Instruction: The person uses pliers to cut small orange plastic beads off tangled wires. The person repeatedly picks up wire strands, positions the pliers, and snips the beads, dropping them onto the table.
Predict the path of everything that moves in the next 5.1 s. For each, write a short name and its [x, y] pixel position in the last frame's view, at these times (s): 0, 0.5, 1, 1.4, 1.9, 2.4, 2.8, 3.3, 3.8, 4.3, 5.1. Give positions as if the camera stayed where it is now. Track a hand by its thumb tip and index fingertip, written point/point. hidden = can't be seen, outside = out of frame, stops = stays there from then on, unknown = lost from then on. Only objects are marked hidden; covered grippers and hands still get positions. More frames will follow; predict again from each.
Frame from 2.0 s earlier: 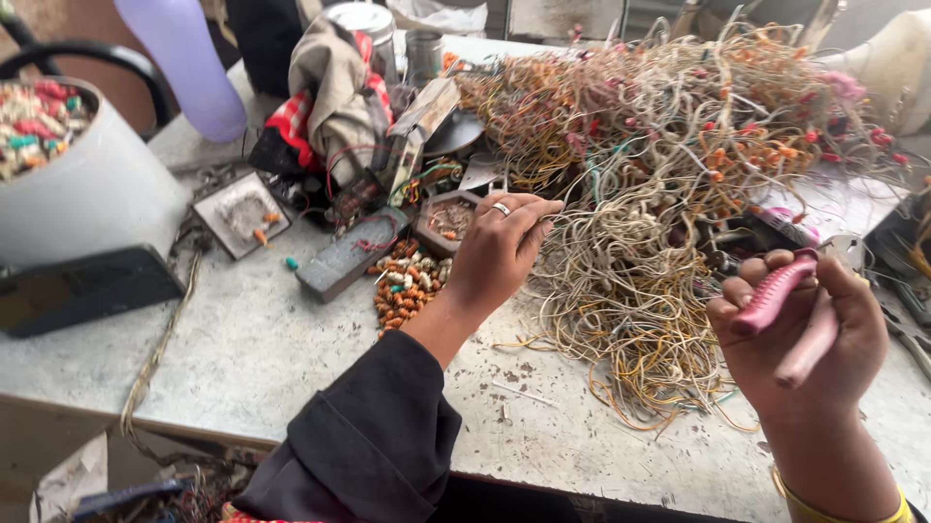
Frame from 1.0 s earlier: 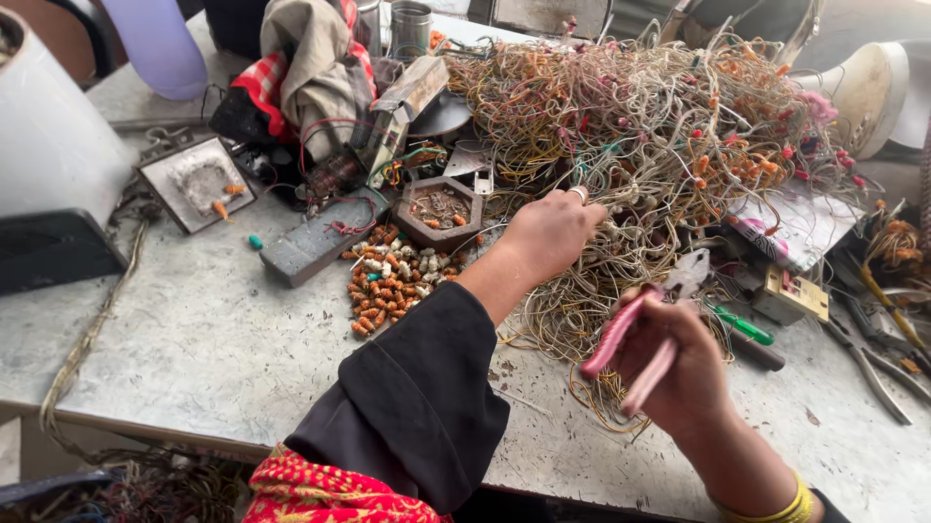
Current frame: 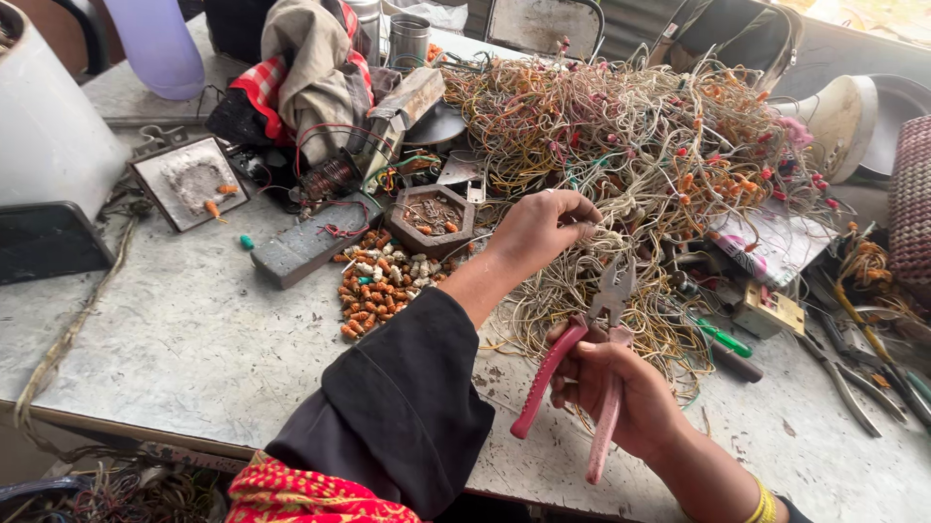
pink-handled pliers: [595, 343] [598, 338] [593, 336] [592, 337] [592, 338] [590, 339] [588, 341] [589, 341] [598, 333] stops
bunch of white wire strands: [611, 240] [614, 245] [606, 238] [611, 239] [607, 234] [603, 226] [603, 233] [637, 226] [645, 234] [644, 232] [605, 227]
left hand: [592, 230]/[593, 218] [576, 245]/[599, 236] [584, 250]/[588, 241] [587, 251]/[600, 236] [563, 244]/[568, 245] [561, 230]/[564, 224] [575, 231]/[579, 215] [607, 243]/[615, 230] [607, 261]/[612, 249] [602, 269]/[613, 256] [557, 222]/[562, 209]
right hand: [588, 345]/[558, 336] [594, 339]/[562, 339] [589, 340]/[560, 345] [586, 340]/[558, 346] [584, 342]/[558, 346] [583, 344]/[555, 347] [584, 347]/[549, 347] [583, 347]/[550, 334] [589, 336]/[553, 309] [593, 333]/[557, 302] [591, 347]/[574, 313]

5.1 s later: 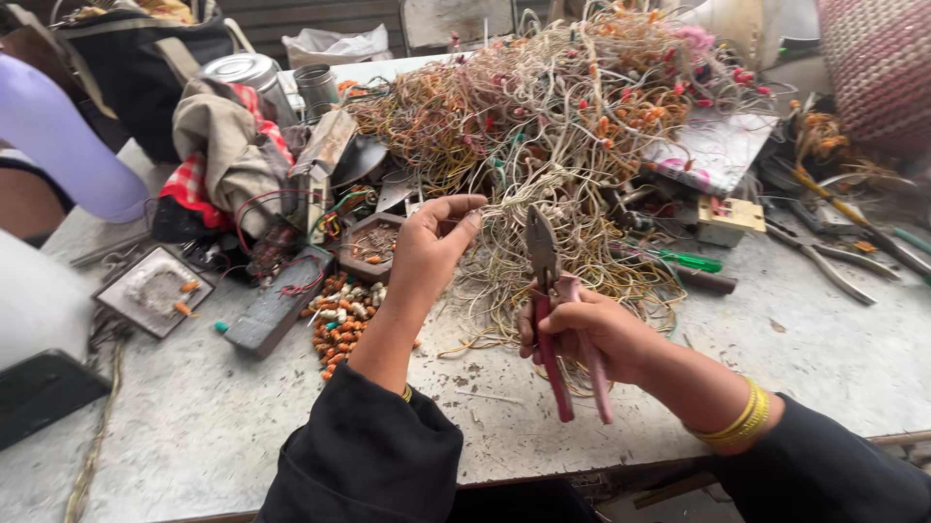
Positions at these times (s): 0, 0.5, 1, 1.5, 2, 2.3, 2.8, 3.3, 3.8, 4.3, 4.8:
pink-handled pliers: [556, 299] [534, 317] [532, 317] [539, 312] [548, 311] [552, 310] [580, 286] [529, 341] [530, 352] [533, 339] [545, 321]
bunch of white wire strands: [529, 203] [532, 205] [541, 204] [558, 206] [560, 210] [555, 210] [534, 224] [534, 224] [578, 201] [560, 203] [551, 195]
left hand: [479, 215]/[483, 201] [482, 220]/[480, 212] [504, 232]/[505, 218] [522, 254]/[524, 239] [529, 255]/[527, 238] [532, 256]/[528, 237] [376, 272]/[380, 269] [462, 237]/[474, 219] [562, 216]/[565, 205] [539, 233]/[536, 205] [518, 206]/[521, 191]
right hand: [547, 321]/[529, 292] [526, 325]/[510, 298] [529, 320]/[517, 284] [537, 310]/[521, 274] [534, 303]/[519, 277] [527, 306]/[528, 302] [580, 273]/[558, 279] [523, 343]/[493, 330] [526, 355]/[489, 343] [525, 337]/[493, 329] [543, 315]/[508, 299]

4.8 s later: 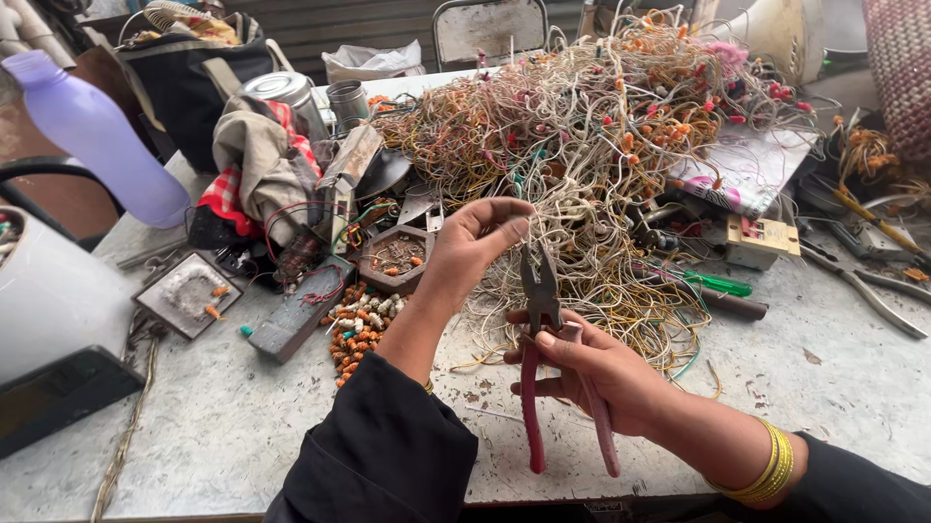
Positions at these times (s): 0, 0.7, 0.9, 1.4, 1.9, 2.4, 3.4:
pink-handled pliers: [550, 340] [561, 330] [563, 325] [582, 309] [592, 305] [594, 300] [554, 312]
bunch of white wire strands: [559, 215] [555, 213] [556, 212] [564, 211] [544, 217] [538, 222] [534, 221]
left hand: [526, 225]/[530, 211] [516, 249]/[513, 230] [525, 249]/[521, 232] [545, 264]/[545, 250] [541, 271]/[543, 255] [534, 263]/[531, 252] [514, 259]/[504, 239]
right hand: [546, 334]/[515, 316] [550, 335]/[533, 309] [552, 332]/[538, 302] [569, 317]/[556, 276] [575, 318]/[569, 287] [573, 312]/[576, 280] [563, 326]/[552, 297]

